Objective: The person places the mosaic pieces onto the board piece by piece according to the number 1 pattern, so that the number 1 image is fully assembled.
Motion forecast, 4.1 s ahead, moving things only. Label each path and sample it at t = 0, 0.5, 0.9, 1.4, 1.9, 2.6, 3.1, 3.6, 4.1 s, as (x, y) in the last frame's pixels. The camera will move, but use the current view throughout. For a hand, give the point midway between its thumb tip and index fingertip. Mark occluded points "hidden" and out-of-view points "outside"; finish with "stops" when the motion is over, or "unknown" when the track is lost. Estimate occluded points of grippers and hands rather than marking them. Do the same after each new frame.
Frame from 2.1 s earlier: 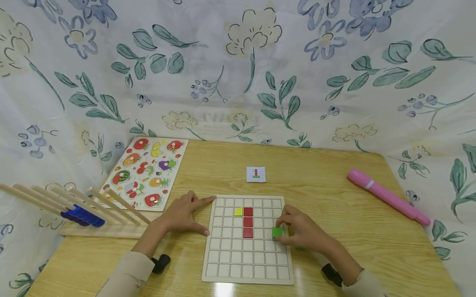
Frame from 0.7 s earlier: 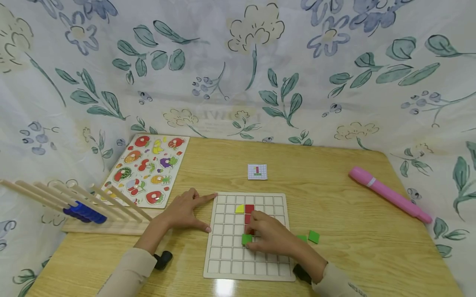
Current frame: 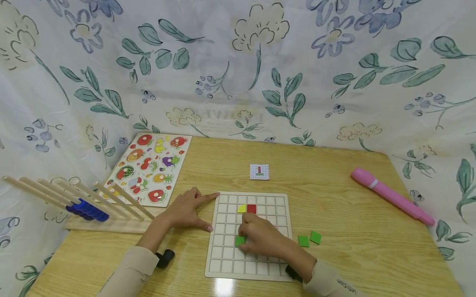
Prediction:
right hand: (235, 244) (236, 244) (237, 243) (263, 237) (285, 238) (297, 241) stops

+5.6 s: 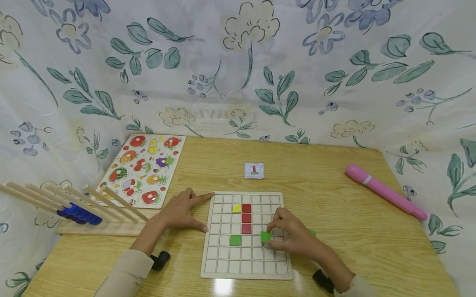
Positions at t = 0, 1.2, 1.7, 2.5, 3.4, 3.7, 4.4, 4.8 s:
green square mosaic tile: (266, 237) (247, 240) stops
right hand: (262, 240) (243, 242) (244, 242) (283, 228) (303, 231) (305, 233) (306, 237) (306, 237)

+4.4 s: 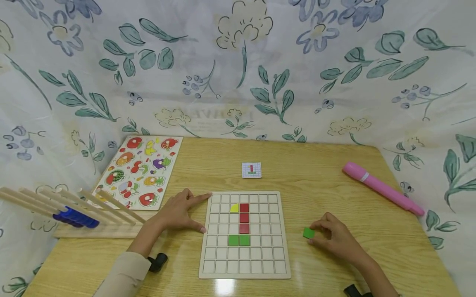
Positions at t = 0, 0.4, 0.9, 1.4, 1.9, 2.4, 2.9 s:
green square mosaic tile: (308, 233) (308, 233) (306, 231) (286, 234) (268, 238) (258, 240) (257, 240)
right hand: (304, 236) (303, 236) (300, 236) (281, 238) (264, 241) (254, 243) (253, 244)

